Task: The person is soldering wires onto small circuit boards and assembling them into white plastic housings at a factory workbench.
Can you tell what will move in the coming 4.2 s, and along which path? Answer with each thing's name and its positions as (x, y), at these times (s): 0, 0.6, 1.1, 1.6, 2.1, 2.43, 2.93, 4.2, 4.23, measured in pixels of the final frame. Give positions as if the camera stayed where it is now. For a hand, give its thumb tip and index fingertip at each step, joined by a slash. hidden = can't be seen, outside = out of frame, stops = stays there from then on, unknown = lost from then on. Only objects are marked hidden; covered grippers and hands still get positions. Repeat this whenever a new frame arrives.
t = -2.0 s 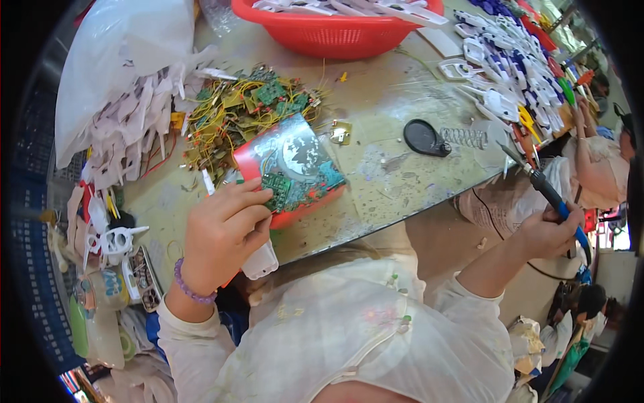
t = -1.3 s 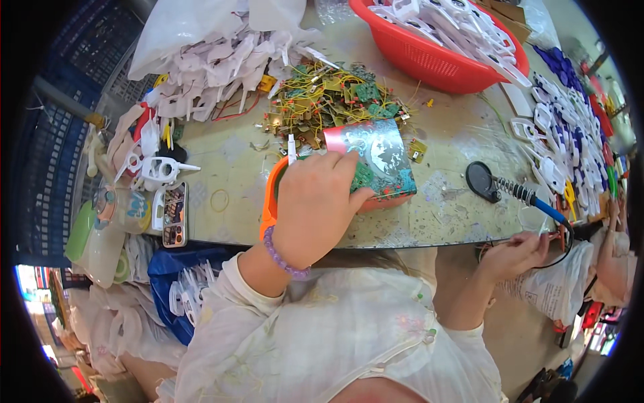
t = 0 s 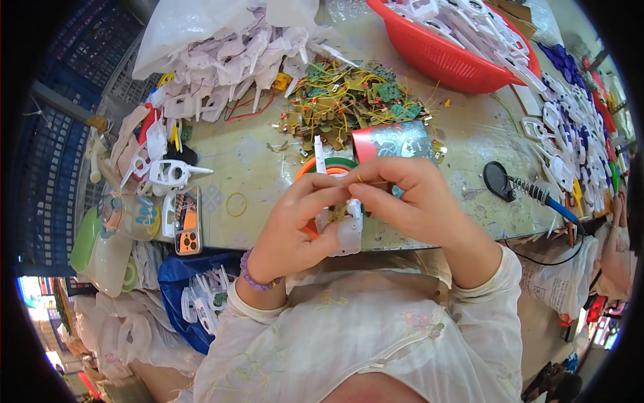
white front housing with speaker: (515, 62) (515, 62) (506, 62) (405, 162) (408, 161) (407, 161) (410, 161) (397, 163) (397, 163)
left hand: (330, 225)/(348, 187) (329, 192)/(328, 167) (320, 186)/(320, 170) (352, 191)/(354, 177) (368, 213)/(373, 201) (371, 202)/(371, 196) (339, 185)/(342, 176) (380, 177)/(383, 168) (380, 177)/(382, 169)
right hand: (358, 191)/(344, 180) (339, 192)/(326, 162) (519, 86)/(527, 87) (406, 218)/(421, 202) (382, 221)/(393, 209) (398, 207)/(409, 187) (399, 210)/(412, 174) (554, 214)/(557, 214) (555, 213)/(558, 212)

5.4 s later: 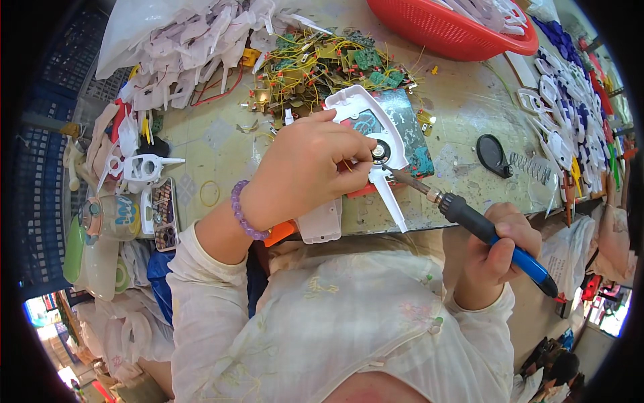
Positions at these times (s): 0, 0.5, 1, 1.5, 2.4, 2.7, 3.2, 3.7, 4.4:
blue and black soldering iron: (473, 222) (473, 220) (467, 218) (463, 222) (493, 222) (494, 223) (493, 223) (492, 223) (468, 231)
left hand: (361, 163)/(358, 162) (361, 163)/(357, 162) (362, 162)/(358, 164) (362, 163)/(359, 165) (332, 162)/(359, 144) (302, 147)/(336, 117) (304, 142)/(316, 129) (298, 139)/(305, 127) (358, 168)/(357, 165)
right hand: (499, 246)/(505, 226) (493, 241)/(501, 223) (481, 238)/(491, 222) (471, 238)/(486, 223) (516, 252)/(518, 237) (515, 250)/(518, 237) (513, 249)/(514, 235) (512, 249)/(514, 233) (484, 269)/(491, 243)

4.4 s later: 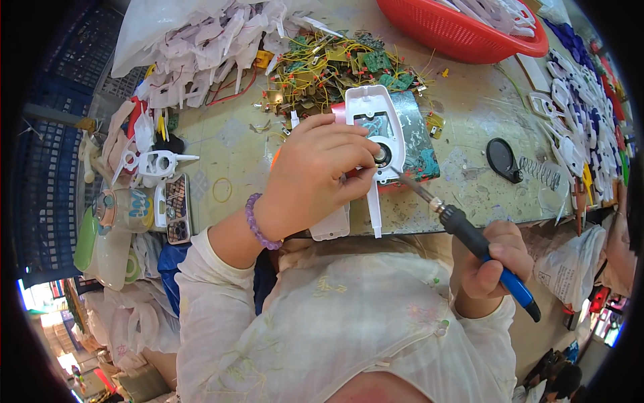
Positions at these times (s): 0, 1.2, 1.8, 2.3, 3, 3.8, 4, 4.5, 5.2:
blue and black soldering iron: (468, 234) (493, 239) (584, 212) (557, 186) stops
green circuit board with yellow wires: (315, 164) (315, 164) (315, 164) (315, 164) (320, 182) (373, 235) (371, 243) (373, 244) (340, 214)
white plastic back housing: (331, 223) (331, 223) (331, 223) (331, 223) (323, 209) (317, 201) (325, 204) (344, 219) (306, 219)
white front housing with speaker: (379, 140) (379, 140) (379, 140) (379, 140) (320, 153) (349, 144) (341, 131) (309, 125) (352, 160)
left hand: (365, 169)/(364, 166) (369, 170)/(369, 167) (352, 175)/(365, 146) (331, 271)/(341, 255) (346, 231)/(356, 206) (338, 237)/(346, 194) (342, 241)/(354, 197) (366, 262)/(368, 212) (345, 242)/(314, 175)
right hand: (486, 274)/(494, 247) (509, 272)/(515, 249) (601, 215)/(597, 211) (416, 236)/(420, 211) (391, 216)/(379, 197) (394, 241)/(401, 254) (392, 248)/(405, 266) (367, 228)/(365, 231) (378, 251)/(369, 263)

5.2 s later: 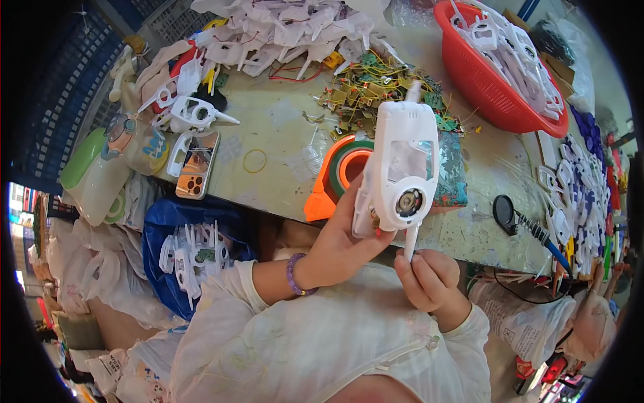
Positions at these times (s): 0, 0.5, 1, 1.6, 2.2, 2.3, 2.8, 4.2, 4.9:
green circuit board with yellow wires: (375, 217) (294, 217) (244, 241) (214, 255) hidden hidden hidden hidden hidden
white plastic back housing: (364, 207) (233, 183) (157, 243) (174, 237) (184, 268) (184, 268) hidden hidden hidden
white front housing with speaker: (404, 173) (348, 222) (206, 269) (217, 269) (226, 259) (227, 259) (185, 251) hidden hidden
white plastic back housing: hidden hidden hidden hidden hidden hidden hidden (355, 32) (313, 38)
left hand: (384, 239)/(372, 174) (271, 213)/(248, 190) (172, 248)/(168, 243) (189, 245)/(159, 238) (223, 256)/(209, 242) (238, 263)/(228, 242) (204, 264)/(174, 241) (348, 54)/(349, 40) (288, 24)/(284, 29)
right hand: (400, 258)/(396, 264) (338, 276)/(327, 279) (312, 291)/(300, 283) (319, 287)/(308, 278) (322, 285)/(313, 277) (323, 287)/(315, 278) (329, 284)/(322, 275) (418, 260)/(421, 254) (447, 241)/(452, 235)

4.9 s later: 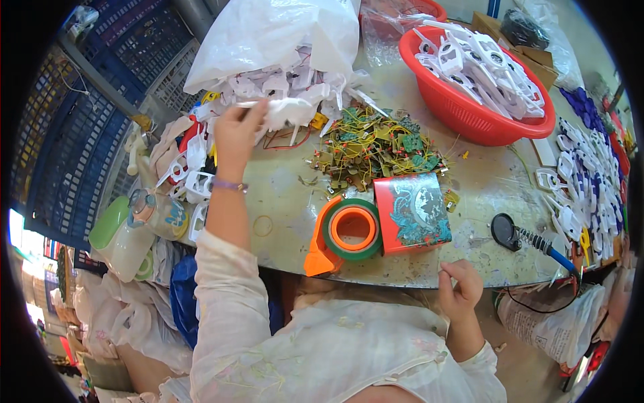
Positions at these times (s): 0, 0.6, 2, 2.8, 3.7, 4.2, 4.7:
white plastic back housing: (285, 112) (356, 208) (350, 247) (352, 235) stops
white front housing with speaker: hidden hidden hidden (485, 82) (452, 124) (462, 187) (461, 186)
left hand: (261, 104)/(260, 106) (325, 159)/(322, 155) (360, 224)/(363, 215) (342, 273)/(349, 240) (341, 181)/(338, 143) (342, 139)/(341, 135) (353, 134)/(347, 131)
right hand: (439, 272)/(441, 267) (369, 260)/(370, 239) (440, 221)/(443, 206) (497, 105)/(499, 97) (491, 158)/(489, 149) (457, 216)/(466, 200) (460, 221)/(464, 206)

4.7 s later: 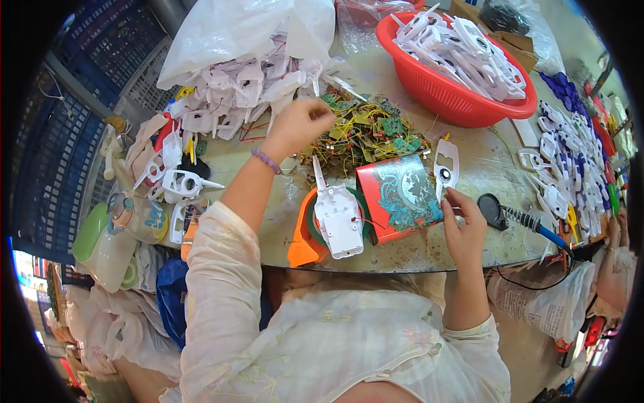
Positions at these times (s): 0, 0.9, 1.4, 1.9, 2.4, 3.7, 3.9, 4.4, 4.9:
white plastic back housing: (339, 220) (339, 220) (347, 239) (335, 203) (337, 203) (335, 205) (334, 204) (342, 228) (349, 244)
green circuit board with yellow wires: (330, 105) (385, 128) (471, 147) (394, 209) stops
left hand: (333, 121)/(326, 118) (367, 109)/(375, 113) (359, 223)/(368, 211) (366, 242)/(368, 232) (367, 242)/(371, 232) (361, 244)/(370, 236) (362, 245)/(371, 238) (372, 231)/(371, 224) (366, 229)/(370, 221)
right hand: (446, 204)/(449, 188) (424, 146)/(418, 132) (465, 153)/(472, 148) (390, 210)/(383, 191) (395, 244)/(395, 235) (393, 242)/(402, 228) (379, 255)/(386, 246) (462, 241)/(473, 230) (544, 260)/(550, 258)

